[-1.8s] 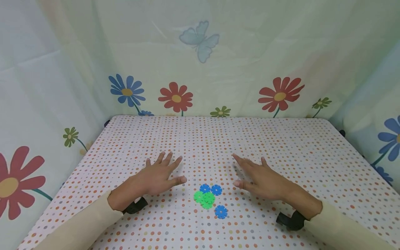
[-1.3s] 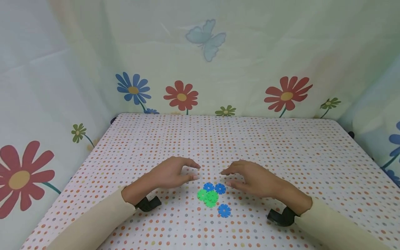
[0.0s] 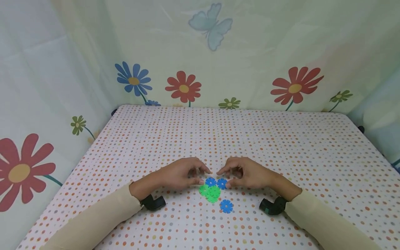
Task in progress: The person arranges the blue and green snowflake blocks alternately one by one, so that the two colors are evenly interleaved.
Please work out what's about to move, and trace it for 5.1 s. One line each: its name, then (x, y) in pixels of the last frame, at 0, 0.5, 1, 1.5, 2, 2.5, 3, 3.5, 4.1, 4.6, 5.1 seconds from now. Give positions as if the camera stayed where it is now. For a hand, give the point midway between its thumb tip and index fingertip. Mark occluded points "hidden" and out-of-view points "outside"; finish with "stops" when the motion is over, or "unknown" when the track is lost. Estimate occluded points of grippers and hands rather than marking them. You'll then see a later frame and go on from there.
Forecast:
green snowflake block: (214, 192) (214, 192) (216, 191) (217, 190) (217, 190) (209, 181) (204, 178) (203, 180) (202, 183) (202, 181) (200, 178)
green snowflake block: (212, 197) (212, 197) (212, 197) (212, 197) (212, 197) (205, 188) stops
left hand: (215, 180) (225, 187) (226, 192) (225, 191) (225, 190) (216, 181) (212, 178) (213, 180) (212, 185) (211, 181) (210, 178)

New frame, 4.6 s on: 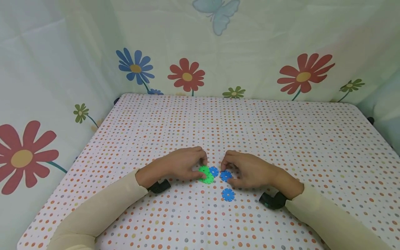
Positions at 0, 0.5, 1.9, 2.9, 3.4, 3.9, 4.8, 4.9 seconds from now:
green snowflake block: (204, 172) (203, 168) (203, 166) (202, 167) (203, 166) (203, 164) (201, 149) (200, 146)
blue snowflake block: (226, 176) (224, 177) (224, 177) (223, 177) (222, 175) (222, 165) (222, 151) (221, 149)
left hand: (214, 171) (213, 169) (213, 167) (211, 169) (211, 169) (212, 165) (209, 149) (208, 146)
right hand: (234, 177) (232, 177) (232, 177) (231, 178) (230, 177) (231, 165) (232, 151) (230, 148)

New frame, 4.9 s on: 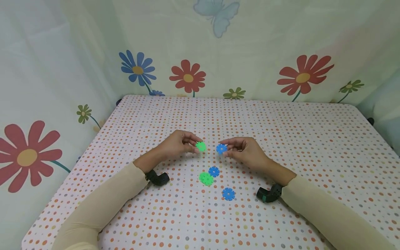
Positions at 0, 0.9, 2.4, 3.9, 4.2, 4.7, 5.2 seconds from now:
green snowflake block: (201, 147) (184, 126) (186, 132) stops
blue snowflake block: (222, 149) (198, 119) (197, 131) stops
left hand: (209, 146) (194, 125) (195, 131) stops
right hand: (231, 149) (207, 119) (205, 131) stops

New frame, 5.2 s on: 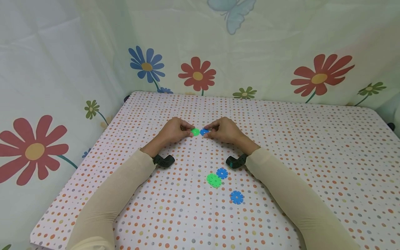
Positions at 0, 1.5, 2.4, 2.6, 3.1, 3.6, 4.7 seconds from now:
left hand: (203, 131) (212, 126) (213, 130) stops
right hand: (213, 132) (220, 136) (224, 175) (223, 178) (223, 179) (223, 181) (224, 184)

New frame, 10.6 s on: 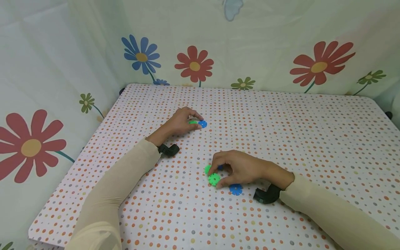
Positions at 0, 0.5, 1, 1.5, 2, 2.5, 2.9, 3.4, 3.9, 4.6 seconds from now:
green snowflake block: (214, 179) (215, 170) (217, 160) (219, 132) (212, 122) stops
right hand: (221, 182) (222, 173) (224, 161) (226, 133) (219, 124) stops

